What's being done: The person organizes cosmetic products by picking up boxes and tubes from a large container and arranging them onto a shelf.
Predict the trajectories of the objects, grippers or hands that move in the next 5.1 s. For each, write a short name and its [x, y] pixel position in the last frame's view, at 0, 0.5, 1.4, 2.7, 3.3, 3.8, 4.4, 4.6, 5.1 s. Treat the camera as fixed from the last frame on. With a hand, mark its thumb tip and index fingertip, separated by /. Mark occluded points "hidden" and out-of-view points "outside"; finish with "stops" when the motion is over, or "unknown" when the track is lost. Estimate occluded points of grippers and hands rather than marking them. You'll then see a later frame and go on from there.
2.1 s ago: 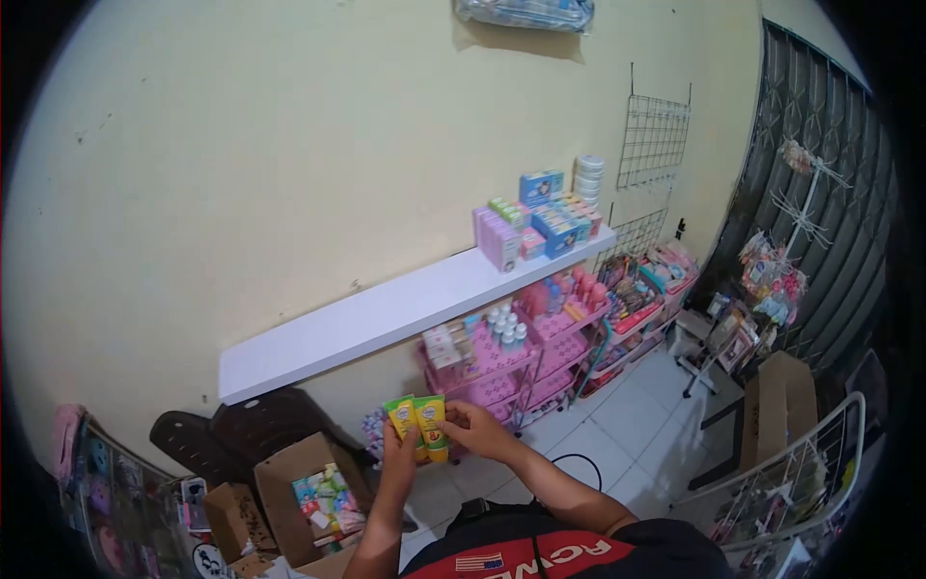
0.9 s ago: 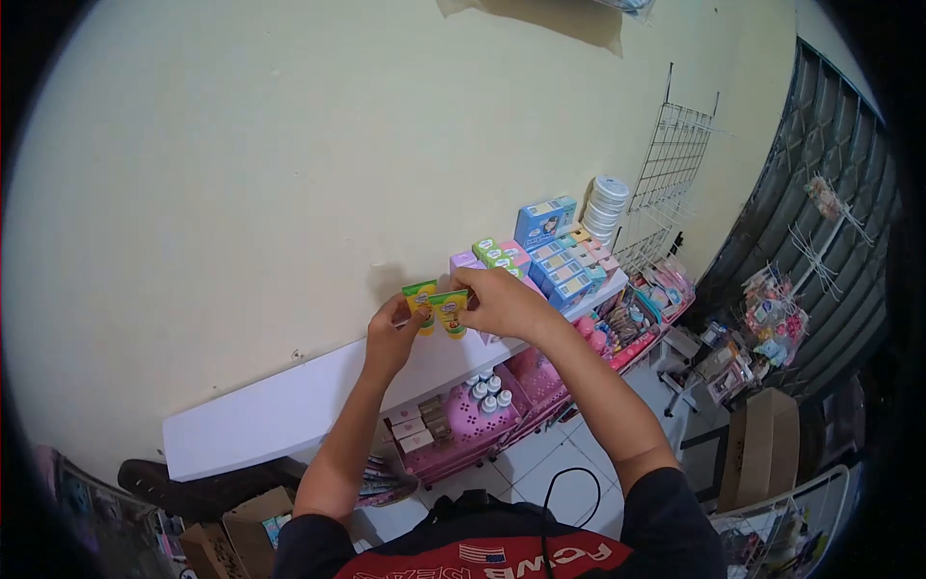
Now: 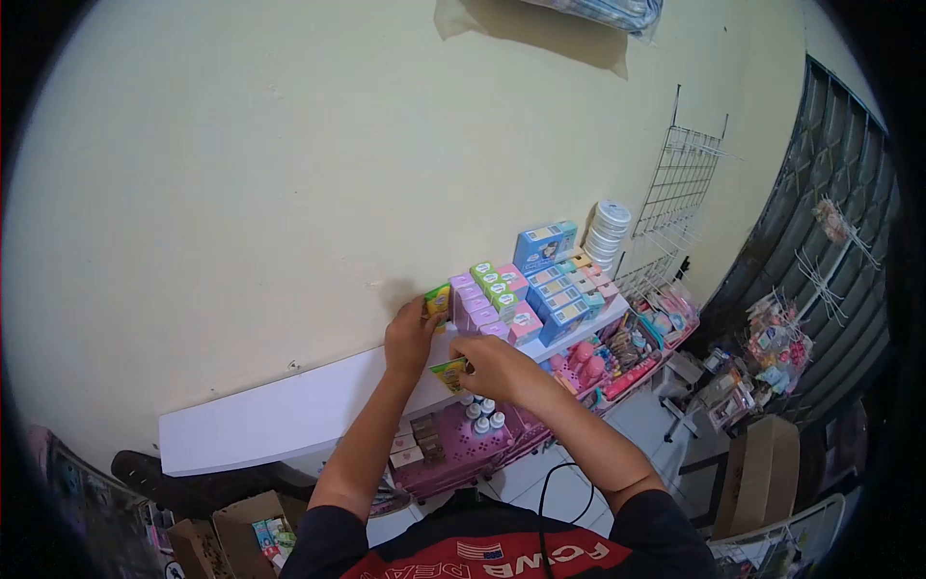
yellow tube with green top: [451, 375] [454, 363] [440, 325] stops
left hand: [439, 317]/[424, 304] [434, 326]/[413, 305] [438, 341]/[422, 322] [452, 343]/[435, 325] [450, 380]/[425, 363] outside/[385, 570] outside outside outside
right hand: [463, 372]/[459, 358] [464, 357]/[459, 343] [453, 314]/[446, 305] [463, 409]/[465, 395] [522, 450]/[518, 434] [447, 535]/[433, 524] outside outside outside/[274, 572]

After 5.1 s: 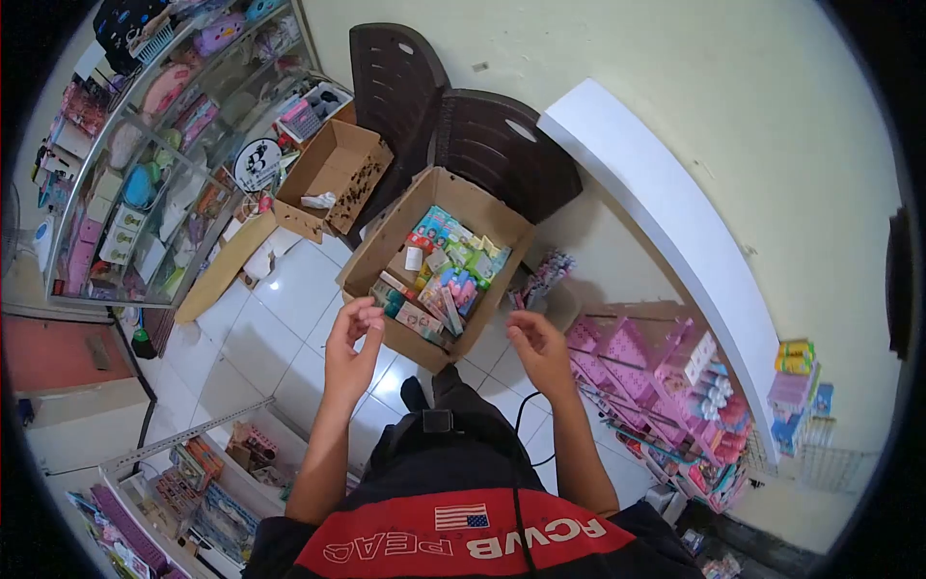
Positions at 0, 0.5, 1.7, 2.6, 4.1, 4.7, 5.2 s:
yellow tube with green top: hidden [427, 252] [429, 256] [558, 355] [775, 372] [787, 373] [788, 369]
left hand: [378, 322]/[372, 301] [413, 264]/[408, 258] [432, 270]/[425, 265] [552, 365]/[561, 347] [779, 382]/[783, 368] stops
right hand: [511, 331]/[511, 317] [456, 258]/[451, 253] [468, 270]/[466, 265] [584, 367]/[594, 351] [796, 434]/[800, 425] [804, 387]/[808, 377] [803, 384]/[807, 377]

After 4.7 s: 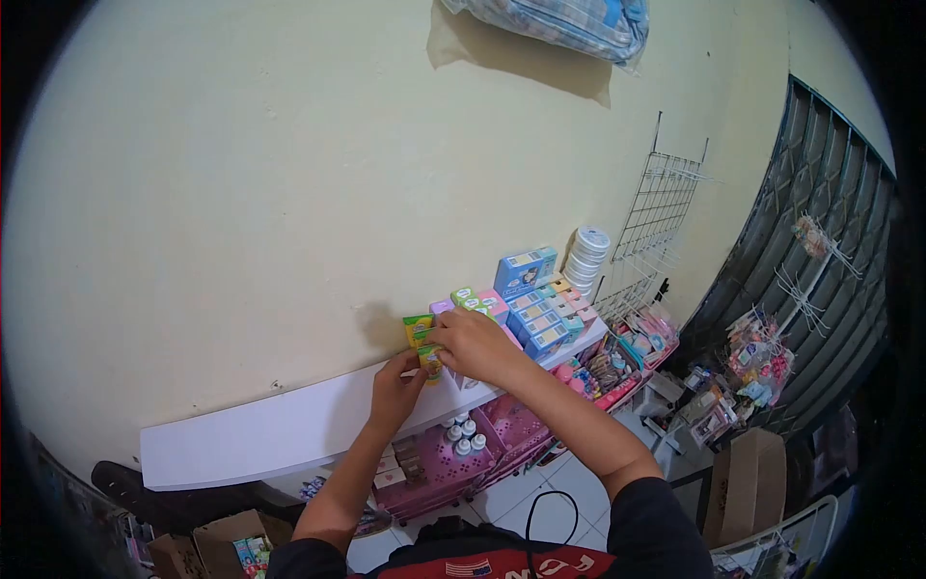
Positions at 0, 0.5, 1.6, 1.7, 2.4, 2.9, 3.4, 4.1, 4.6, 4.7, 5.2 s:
small green and white box: [222, 545] [222, 545] [222, 545] [222, 545] [222, 545] [222, 545] [222, 545] [263, 575] [259, 578] [257, 578] outside
small green and white box: hidden hidden hidden hidden hidden hidden [239, 556] [266, 557] [265, 555] [262, 555] [233, 560]
left hand: [429, 369]/[422, 353] [435, 373]/[424, 357] [379, 531]/[362, 522] [368, 553]/[350, 544] outside outside outside/[234, 577] [271, 577]/[256, 573] outside outside outside/[215, 575]
right hand: [444, 351]/[435, 342] [442, 350]/[435, 341] [419, 492]/[411, 487] [404, 510]/[395, 505] outside [224, 562]/[219, 557] [245, 557]/[244, 553] [272, 561]/[263, 551] [269, 558]/[261, 547] [265, 558]/[257, 548] [231, 558]/[226, 552]

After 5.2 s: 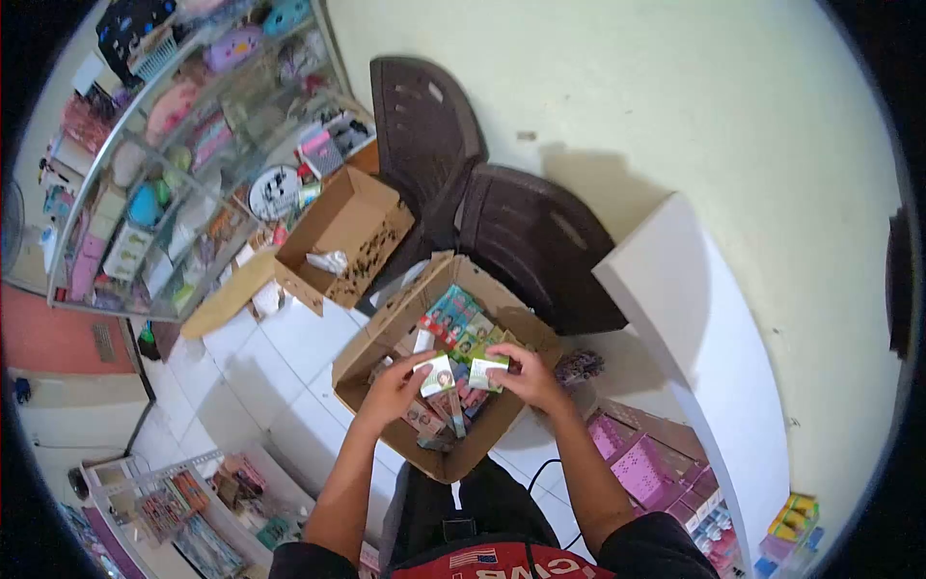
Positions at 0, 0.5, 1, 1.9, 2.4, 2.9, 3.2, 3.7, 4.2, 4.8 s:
small green and white box: [435, 375] [443, 455] [610, 543] [784, 492] [794, 482] [794, 492] stops
small green and white box: [488, 373] [512, 468] outside [763, 566] [761, 568] [762, 557] [771, 552] [790, 527] [790, 503] [792, 501]
left hand: [428, 370]/[433, 355] [435, 454]/[453, 431] [618, 564]/[642, 542] [787, 509]/[801, 492] [796, 497]/[808, 488] [796, 508]/[808, 500] [756, 542]/[772, 530] [773, 515]/[788, 499] stops
right hand: [490, 373]/[489, 354] [516, 472]/[519, 443] outside/[663, 568] [754, 576]/[772, 556] [752, 578]/[767, 559] [753, 567]/[769, 547] [763, 560]/[779, 544] [765, 571]/[784, 558] [750, 572]/[768, 558] [748, 568]/[762, 554]

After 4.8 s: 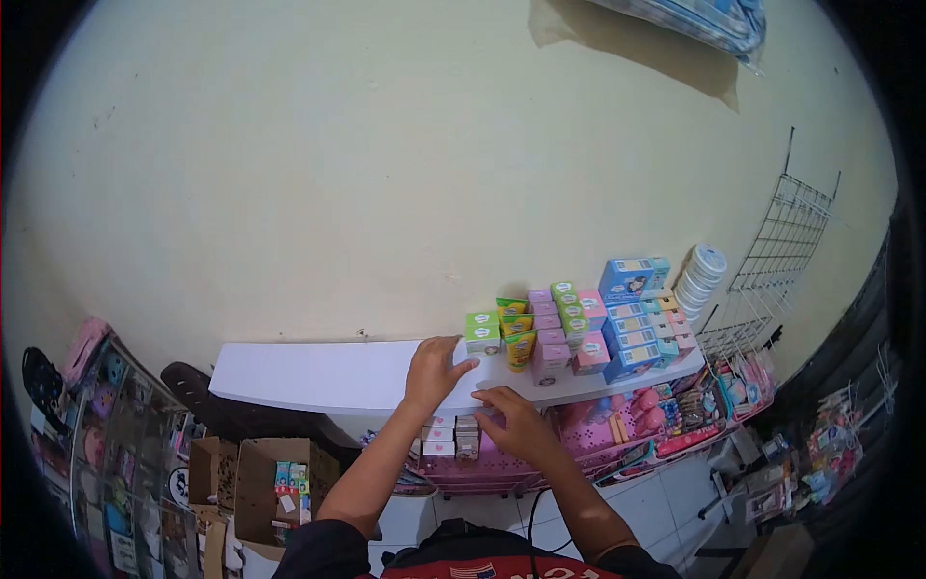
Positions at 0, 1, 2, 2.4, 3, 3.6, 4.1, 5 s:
small green and white box: hidden hidden [296, 470] [296, 470] [302, 470] [266, 482] [238, 479] [414, 406]
small green and white box: hidden hidden [312, 477] [317, 475] [319, 475] [283, 480] [261, 473] [456, 466]
left hand: [471, 360]/[458, 341] [232, 491]/[233, 486] [295, 498]/[298, 498] [292, 476]/[288, 471] [303, 477]/[294, 465] [263, 483]/[260, 475] [231, 478]/[231, 465] [406, 415]/[402, 387]
right hand: [478, 418]/[476, 396] [273, 481]/[269, 472] [304, 485]/[312, 471] [313, 484]/[315, 467] [317, 484]/[317, 471] [282, 477]/[284, 468] [262, 472]/[258, 455] [463, 479]/[469, 447]

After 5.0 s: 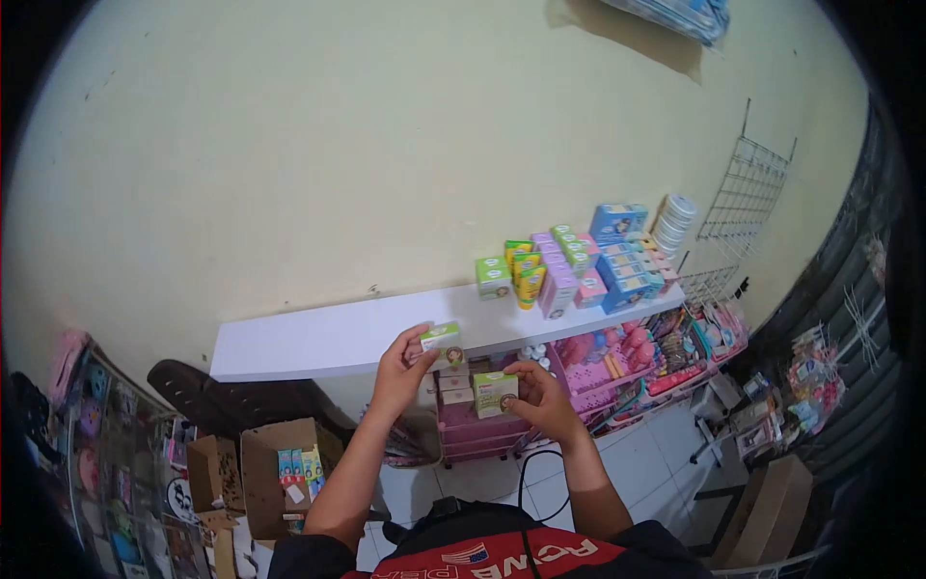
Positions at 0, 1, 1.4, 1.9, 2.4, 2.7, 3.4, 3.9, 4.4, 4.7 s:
small green and white box: [443, 346] [499, 294] stops
small green and white box: [496, 394] [515, 332] [509, 318] [501, 309] stops
left hand: [437, 356]/[429, 330] [487, 318]/[471, 299] [490, 309]/[478, 301] [480, 308]/[473, 284] [490, 304]/[482, 294] [487, 305]/[473, 293] [277, 464]/[271, 453] [230, 485]/[231, 480] [254, 474]/[254, 469] [266, 487]/[268, 484]
right hand: [506, 404]/[507, 372] [525, 345]/[527, 319] [522, 332]/[523, 308] [517, 324]/[516, 300] [515, 319]/[511, 296] [514, 324]/[521, 297] [385, 432]/[377, 417] [296, 473]/[291, 462] [280, 467]/[280, 460] [296, 468]/[297, 463]

